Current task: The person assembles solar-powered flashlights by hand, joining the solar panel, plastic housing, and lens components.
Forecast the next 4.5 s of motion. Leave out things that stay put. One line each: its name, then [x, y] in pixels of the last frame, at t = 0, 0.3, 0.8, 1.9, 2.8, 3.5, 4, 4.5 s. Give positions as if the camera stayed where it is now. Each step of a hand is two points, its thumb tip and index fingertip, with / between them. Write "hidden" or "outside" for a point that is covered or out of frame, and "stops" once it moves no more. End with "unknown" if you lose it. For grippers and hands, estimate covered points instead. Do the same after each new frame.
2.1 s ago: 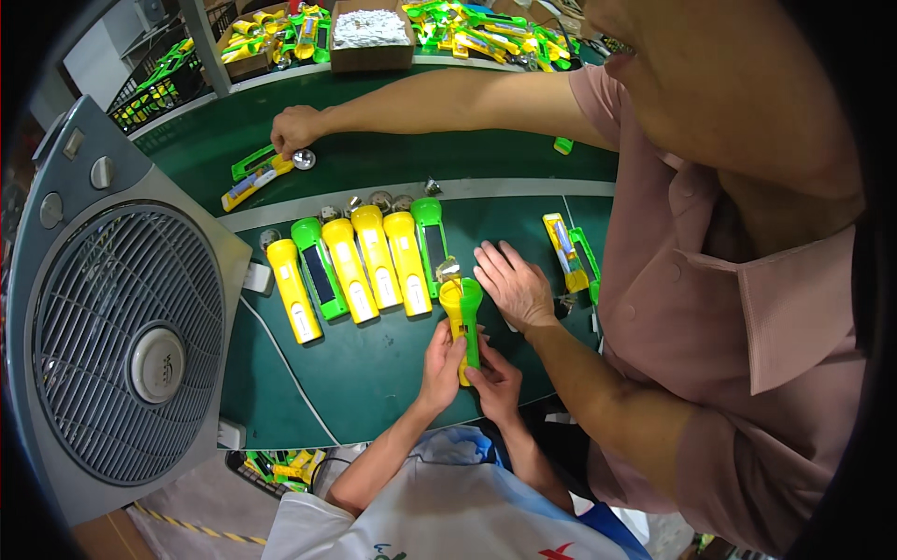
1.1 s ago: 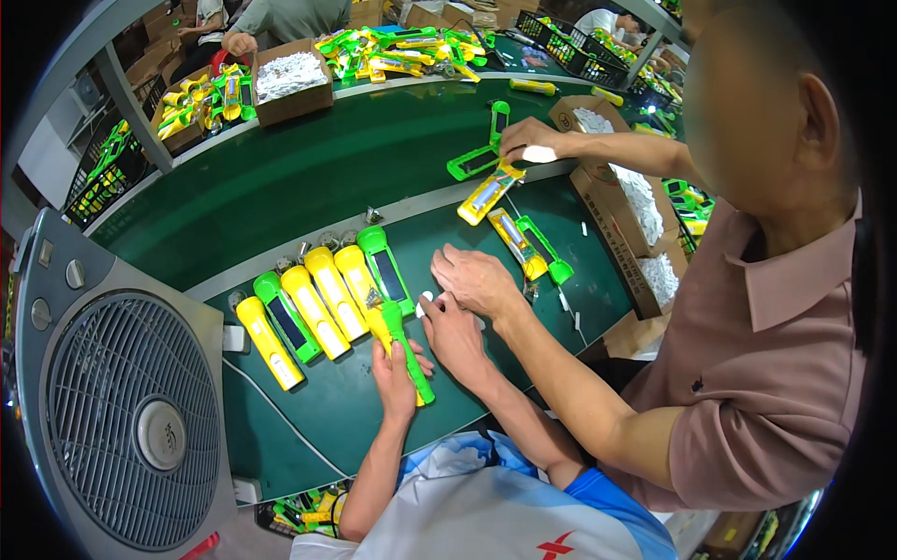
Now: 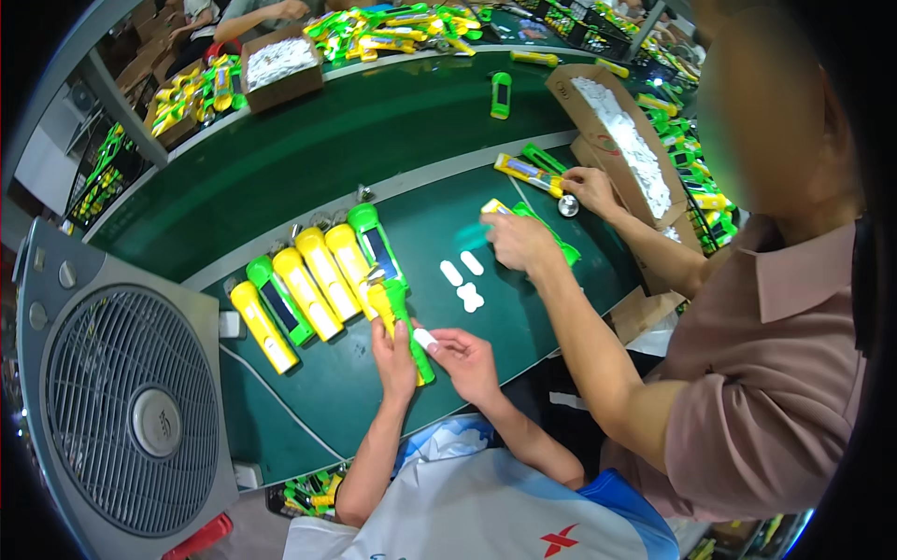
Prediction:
yellow and green solar flashlight: [401, 329] [403, 328] [407, 328] [416, 326] [418, 331] [413, 334] [419, 330] [426, 322]
white oval plastic piece: [425, 339] [422, 339] [412, 322] [420, 321] [417, 326] [413, 334] [419, 330] [428, 325]
left hand: [401, 322]/[400, 313] [406, 321]/[401, 312] [387, 323]/[399, 311] [402, 324]/[409, 315] [404, 322]/[421, 318] [392, 321]/[411, 314] [429, 338]/[418, 311] [438, 337]/[430, 314]
right hand: [432, 345]/[428, 331] [427, 347]/[428, 341] [416, 330]/[418, 328] [423, 328]/[429, 329] [417, 333]/[430, 296] [406, 324]/[412, 280] [416, 319]/[423, 279] [424, 315]/[438, 267]

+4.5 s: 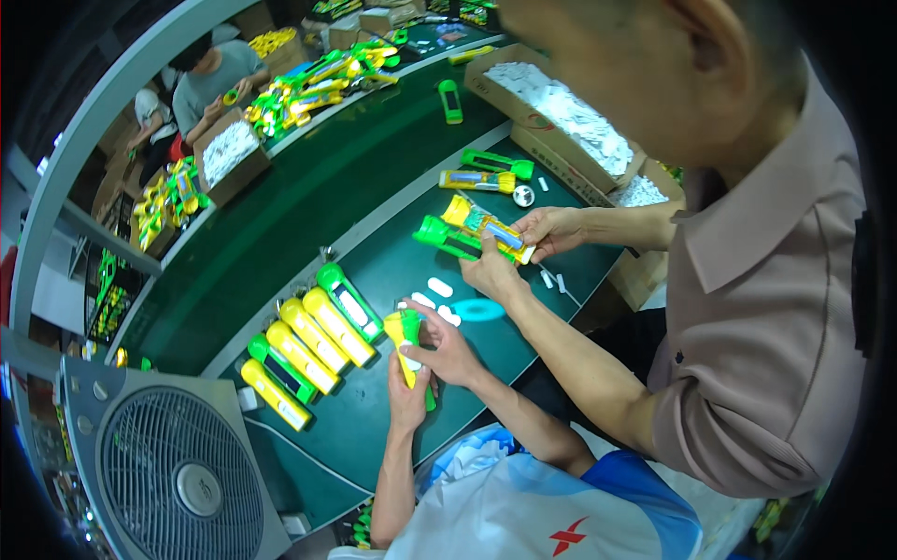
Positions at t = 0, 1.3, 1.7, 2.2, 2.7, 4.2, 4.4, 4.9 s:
right hand: [404, 350]/[406, 301] [416, 358]/[424, 354] [407, 366]/[419, 356] [416, 345]/[425, 343] stops

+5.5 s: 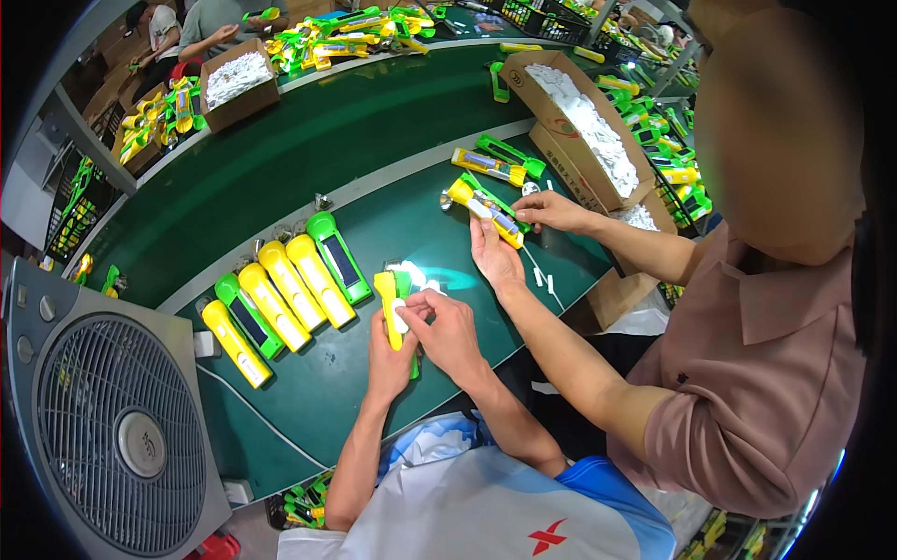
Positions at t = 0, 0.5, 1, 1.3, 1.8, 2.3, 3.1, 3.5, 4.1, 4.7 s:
yellow and green solar flashlight: [394, 311] [397, 309] [394, 311] [389, 311] [390, 311] [384, 323] [396, 337] [374, 333] [384, 328] [391, 340]
white oval plastic piece: [399, 316] [401, 313] [400, 314] [398, 314] [394, 314] [371, 318] [382, 329] [360, 333] [371, 324] hidden
left hand: [415, 329]/[401, 310] [415, 323]/[400, 308] [414, 328]/[400, 306] [412, 326]/[395, 306] [413, 328]/[397, 312] [384, 326]/[395, 314] [406, 355]/[412, 335] [388, 354]/[389, 314] [365, 323]/[399, 315] [387, 326]/[395, 321]
right hand: [402, 311]/[409, 307] [406, 319]/[410, 303] [402, 319]/[407, 306] [401, 317]/[409, 306] [397, 320]/[405, 309] [405, 318]/[405, 287] [396, 313]/[408, 269] [499, 283]/[510, 268] [525, 276]/[538, 263] [499, 270]/[518, 258]

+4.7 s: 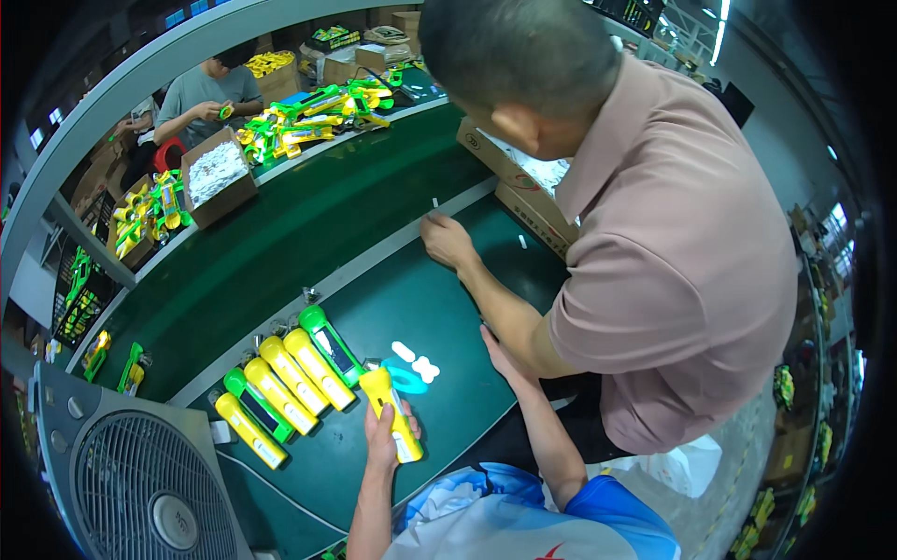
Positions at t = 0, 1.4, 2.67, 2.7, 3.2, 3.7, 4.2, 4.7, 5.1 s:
cardboard box of small white buttons: hidden hidden [620, 260] [620, 259] [619, 264] [608, 270] [591, 293] [593, 288] [585, 296]
long cardboard box of white oval pieces: [526, 161] [526, 161] [526, 161] [526, 161] [549, 175] [529, 183] [510, 195] stops
left hand: [385, 403]/[392, 396] [372, 404]/[386, 385] [367, 407]/[376, 386] [367, 407]/[375, 385] [370, 402]/[376, 382] [371, 400]/[376, 382] [372, 397]/[384, 380] [359, 397]/[375, 381] [355, 399]/[377, 382]
right hand: [486, 331]/[504, 315] [516, 355]/[524, 342] [578, 268]/[597, 244] [580, 269]/[599, 245] [574, 272]/[586, 267] [560, 281]/[570, 281] [538, 302]/[548, 305] [558, 290]/[559, 278] [572, 276]/[572, 270]

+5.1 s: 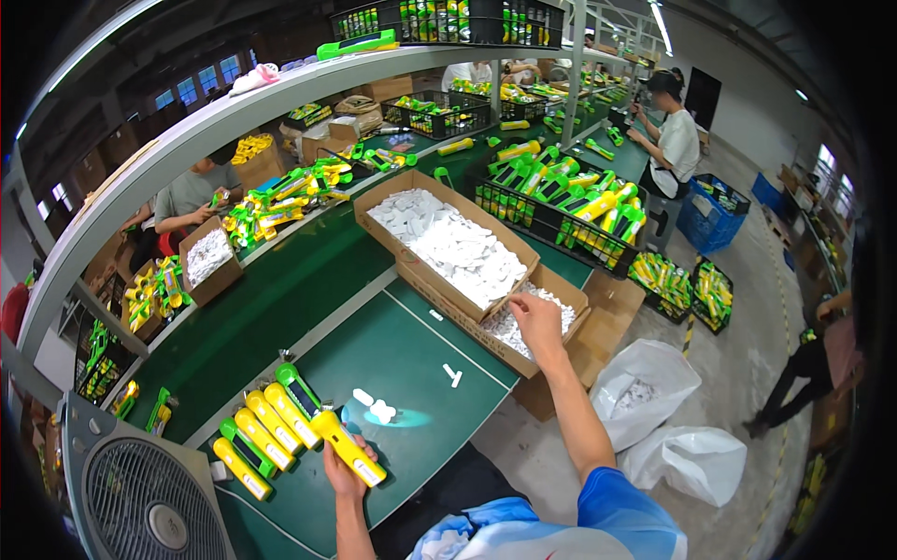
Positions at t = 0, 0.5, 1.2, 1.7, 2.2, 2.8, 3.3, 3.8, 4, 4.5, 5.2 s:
yellow and green solar flashlight: [348, 448] [351, 444] [353, 441] [354, 442] [354, 444] [350, 443] [356, 445] [358, 446] [356, 445] [371, 418] [401, 451]
white power cord: [269, 529] [269, 529] [269, 529] [269, 529] [269, 529] [269, 529] [269, 529] [269, 529] [269, 529] [269, 529] [281, 486]
left hand: [325, 439]/[345, 425] [331, 440]/[352, 427] [347, 435]/[356, 421] [347, 434]/[359, 423] [347, 435]/[359, 427] [342, 437]/[352, 420] [348, 433]/[363, 427] [346, 439]/[359, 424] [346, 439]/[357, 422] [370, 450]/[350, 447] [313, 526]/[300, 525]
right hand: [513, 308]/[512, 302] [371, 430]/[369, 421] [360, 429]/[355, 420] [361, 427]/[355, 424] [362, 429]/[346, 403] [354, 434]/[341, 402] [359, 432]/[342, 409] [356, 437]/[341, 404] [354, 436]/[342, 408] [368, 407]/[358, 383] [398, 431]/[383, 424]

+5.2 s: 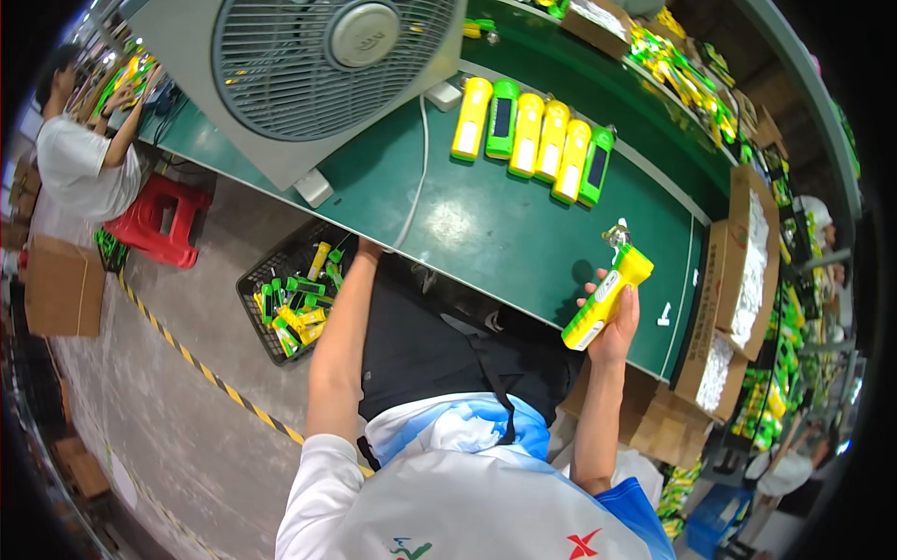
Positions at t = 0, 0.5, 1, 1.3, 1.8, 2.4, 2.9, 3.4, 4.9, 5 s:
yellow and green solar flashlight: [607, 297] [671, 213] [659, 140] [678, 137] [695, 146] stops
yellow and green solar flashlight: [478, 29] [478, 29] [478, 29] [478, 29] [515, 31] [660, 194] [643, 239] [628, 251] [584, 248] [586, 248]
white power cord: [423, 171] [376, 181] [408, 163] stops
left hand: [399, 221]/[390, 207] [342, 252]/[330, 237] [472, 214]/[475, 207] [457, 37]/[476, 6] [500, 46]/[483, 29] [643, 180]/[606, 144] [613, 230]/[609, 196] [589, 235]/[589, 230] [554, 232]/[567, 238] [557, 233]/[569, 237]
right hand: [631, 287]/[620, 266] [674, 196]/[665, 188] [661, 124]/[662, 132] [661, 152]/[669, 153] [644, 187]/[649, 179] [641, 196]/[639, 188] [618, 236]/[622, 228] [601, 235]/[597, 223] [614, 229]/[620, 227] [615, 228]/[620, 227]

